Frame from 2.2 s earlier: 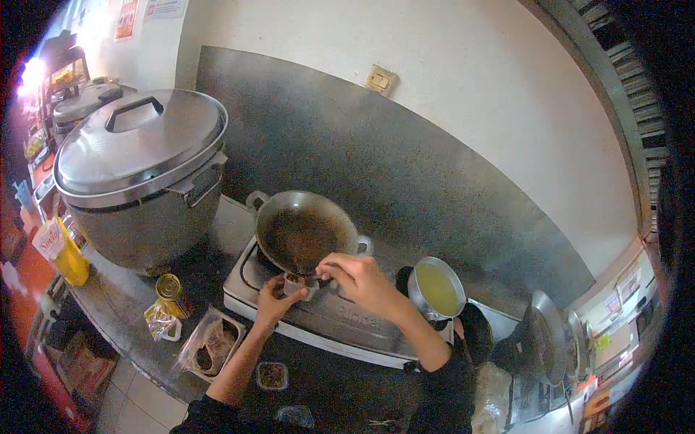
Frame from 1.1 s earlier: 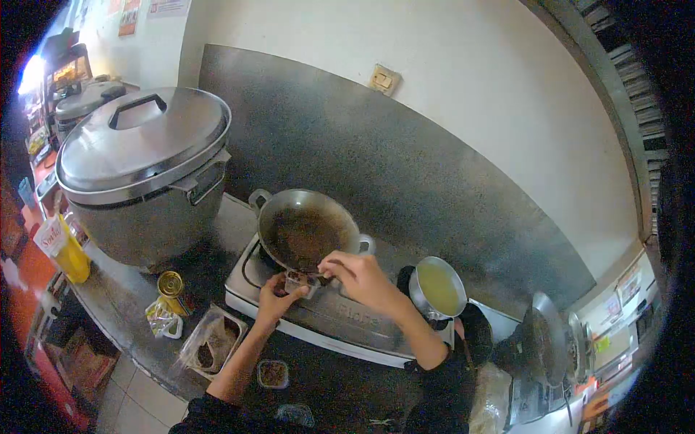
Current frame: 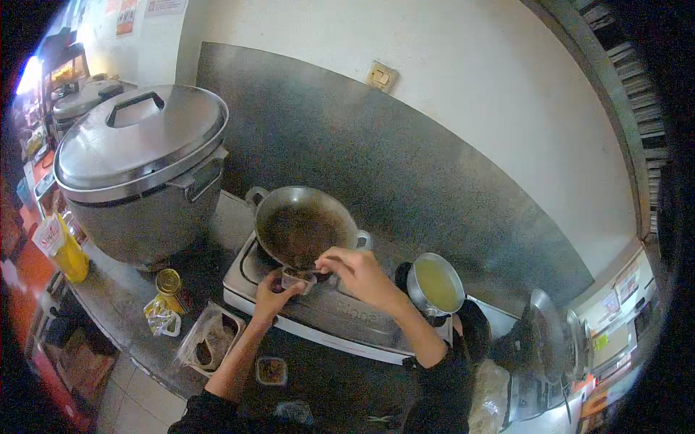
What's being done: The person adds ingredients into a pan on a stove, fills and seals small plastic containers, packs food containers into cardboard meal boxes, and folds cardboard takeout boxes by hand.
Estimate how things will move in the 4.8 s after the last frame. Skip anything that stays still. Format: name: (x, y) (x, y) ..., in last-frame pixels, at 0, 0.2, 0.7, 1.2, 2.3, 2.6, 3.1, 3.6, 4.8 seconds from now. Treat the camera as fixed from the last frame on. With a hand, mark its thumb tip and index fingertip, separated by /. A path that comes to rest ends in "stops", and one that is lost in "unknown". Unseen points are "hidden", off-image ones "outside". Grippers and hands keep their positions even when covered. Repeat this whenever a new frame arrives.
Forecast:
metal spoon: (311, 270) (316, 271) (320, 250) (314, 273) (324, 345) (350, 290) (321, 248) (329, 240) (322, 254)
small clear plastic food container: (296, 282) (297, 282) (298, 282) (298, 283) (295, 321) (288, 314) (265, 296) (255, 260) (262, 291)
left hand: (301, 285)/(288, 274) (301, 286)/(287, 272) (301, 286)/(288, 274) (303, 289)/(285, 272) (299, 344)/(284, 303) (293, 335)/(277, 298) (271, 315)/(242, 281) (263, 277)/(232, 251) (270, 306)/(239, 285)
right hand: (324, 261)/(321, 261) (334, 262)/(329, 261) (332, 244)/(330, 241) (330, 271)/(327, 267) (354, 368)/(347, 360) (395, 289)/(386, 286) (345, 241)/(337, 243) (376, 244)/(365, 243) (358, 254)/(348, 255)

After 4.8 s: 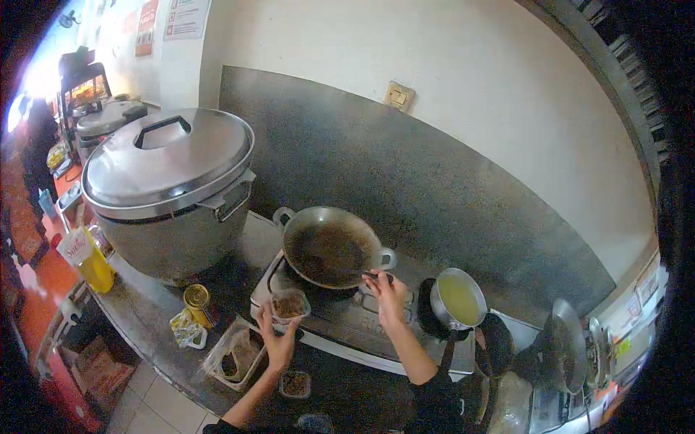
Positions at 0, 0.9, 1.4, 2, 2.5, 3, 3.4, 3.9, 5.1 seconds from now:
metal spoon: (347, 271) (310, 324) (344, 293) (341, 273) (313, 310) (360, 257) (345, 272) (310, 307) (327, 284)
small clear plastic food container: (289, 307) (292, 308) (292, 304) (291, 296) (289, 290) (287, 291) (288, 292) (288, 291) (290, 286)
left hand: (297, 321)/(267, 301) (301, 322)/(276, 298) (305, 317)/(279, 294) (303, 306)/(276, 285) (300, 304)/(273, 280) (301, 303)/(272, 281) (301, 303)/(275, 280) (300, 303)/(275, 280) (302, 295)/(277, 273)
right hand: (382, 271)/(373, 272) (336, 338)/(329, 332) (381, 303)/(374, 298) (377, 272)/(366, 273) (343, 330)/(338, 324) (385, 259)/(378, 260) (379, 269)/(368, 270) (338, 325)/(332, 316) (362, 285)/(352, 285)

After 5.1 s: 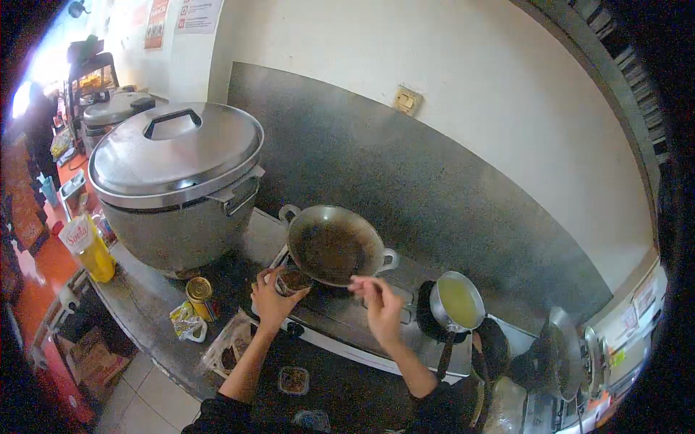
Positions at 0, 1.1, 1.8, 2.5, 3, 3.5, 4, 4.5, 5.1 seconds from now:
metal spoon: (331, 281) (352, 262) (334, 290) (350, 267) (325, 267) stops
small clear plastic food container: (293, 282) (294, 282) (296, 289) (292, 382) (264, 409) (265, 413) (262, 410) (271, 408) hidden
clear plastic lid: (311, 420) (311, 420) (311, 420) (311, 420) (307, 424) (277, 414) (262, 407) (271, 405) hidden
clear plastic lid: hidden hidden hidden hidden hidden (308, 433) (308, 433) (308, 433) (301, 394)
left hand: (305, 291)/(282, 269) (307, 292)/(281, 268) (308, 300)/(285, 277) (300, 398)/(276, 365) (273, 423)/(251, 396) (249, 423)/(234, 402) (256, 411)/(248, 398) (269, 409)/(265, 389) (279, 408)/(266, 385)
right hand: (367, 282)/(357, 282) (376, 270)/(369, 268) (369, 306)/(360, 303) (366, 277)/(365, 272) outside/(314, 411) (289, 423)/(287, 407) (272, 410)/(277, 392) (274, 409)/(279, 392) (304, 397)/(310, 381)

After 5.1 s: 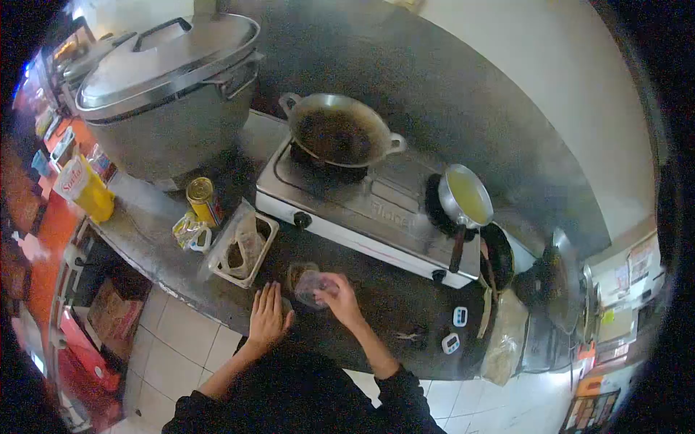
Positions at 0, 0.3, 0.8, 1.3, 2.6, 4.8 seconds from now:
small clear plastic food container: hidden hidden hidden hidden (272, 320) (181, 417)
small clear plastic food container: (302, 277) (302, 277) hidden hidden (320, 296) hidden
clear plastic lid: hidden hidden hidden hidden (271, 318) (178, 415)
clear plastic lid: (313, 289) (295, 272) hidden hidden (318, 301) hidden
left hand: (291, 312)/(276, 285) (295, 320)/(280, 288) (296, 323)/(279, 287) (296, 328)/(281, 296) (317, 299)/(304, 276) (193, 426)/(162, 400)
right hand: (315, 295)/(321, 276) (304, 277)/(304, 258) (285, 271)/(288, 254) (294, 299)/(292, 274) (315, 272)/(315, 253) (267, 372)/(256, 341)

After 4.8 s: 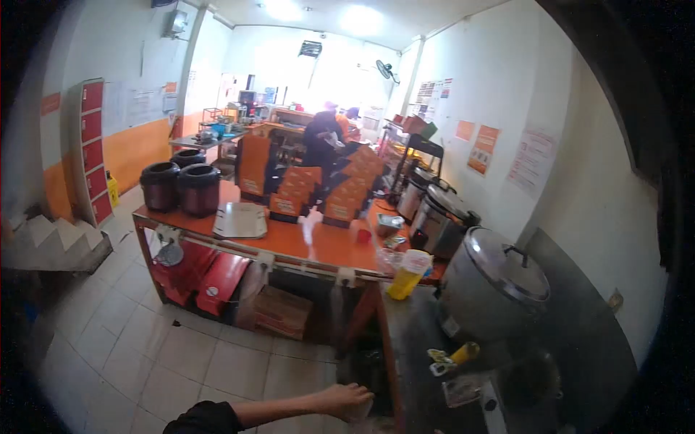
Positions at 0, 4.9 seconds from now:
left hand: (334, 416)/(358, 390) (251, 159)/(255, 157)
right hand: outside/(429, 428) (264, 155)/(270, 154)

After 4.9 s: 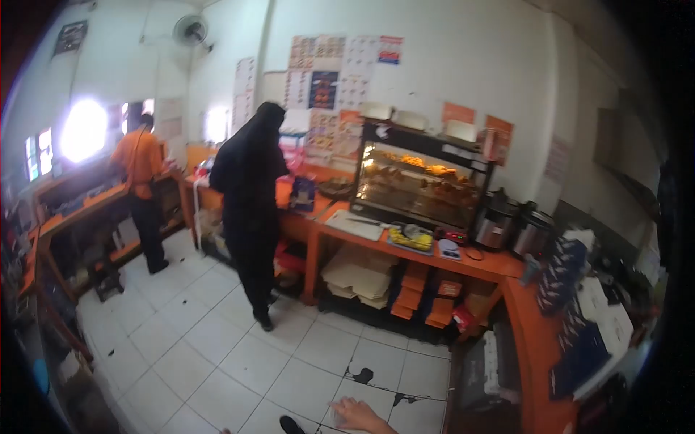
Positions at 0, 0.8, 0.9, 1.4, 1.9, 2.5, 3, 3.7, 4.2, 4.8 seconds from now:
small clear plastic food container: hidden (168, 271) (173, 253) (199, 205) (215, 190) (229, 184) stops
small clear plastic food container: hidden (181, 247) (184, 239) (188, 213) (211, 193) (237, 184) (237, 185) (238, 185) (241, 183) (244, 178)
clear plastic lid: hidden (168, 271) (174, 253) (200, 206) (216, 190) (230, 185) stops
clear plastic lid: hidden (180, 242) (183, 234) (188, 209) (210, 188) (236, 179) (236, 180) (237, 182) (241, 180) (254, 174)
left hand: outside/(230, 433) (168, 270)/(166, 258) (173, 254)/(173, 241) (196, 206)/(199, 196) (212, 190)/(217, 181) (228, 184)/(232, 175) (240, 191)/(244, 191) (238, 187)/(241, 184) (241, 186)/(245, 181) (241, 181)/(244, 174)
right hand: (336, 423)/(329, 403) (183, 253)/(177, 239) (184, 244)/(180, 232) (186, 216)/(188, 207) (207, 195)/(213, 188) (236, 180)/(242, 180) (241, 183)/(243, 183) (241, 180)/(242, 182) (243, 179)/(244, 180) (255, 176)/(256, 178)

